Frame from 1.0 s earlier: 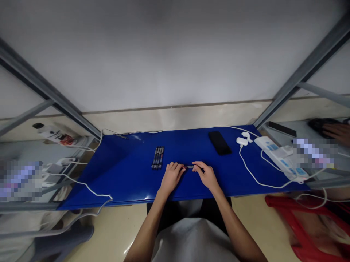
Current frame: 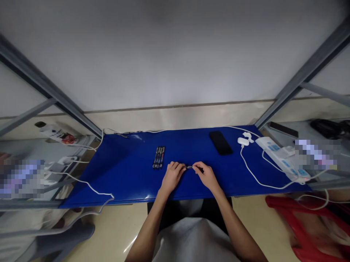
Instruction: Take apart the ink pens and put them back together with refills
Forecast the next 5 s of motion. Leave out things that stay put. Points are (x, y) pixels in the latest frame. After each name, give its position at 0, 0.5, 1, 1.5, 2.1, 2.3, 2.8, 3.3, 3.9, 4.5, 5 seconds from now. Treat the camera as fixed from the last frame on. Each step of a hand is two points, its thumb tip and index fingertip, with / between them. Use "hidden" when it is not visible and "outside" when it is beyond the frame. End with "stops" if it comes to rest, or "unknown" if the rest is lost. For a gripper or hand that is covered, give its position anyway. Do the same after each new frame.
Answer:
left hand: (185, 169)/(186, 168) (184, 169)/(185, 167) (183, 167)/(185, 166) (183, 167)/(184, 160) (184, 167)/(185, 166) stops

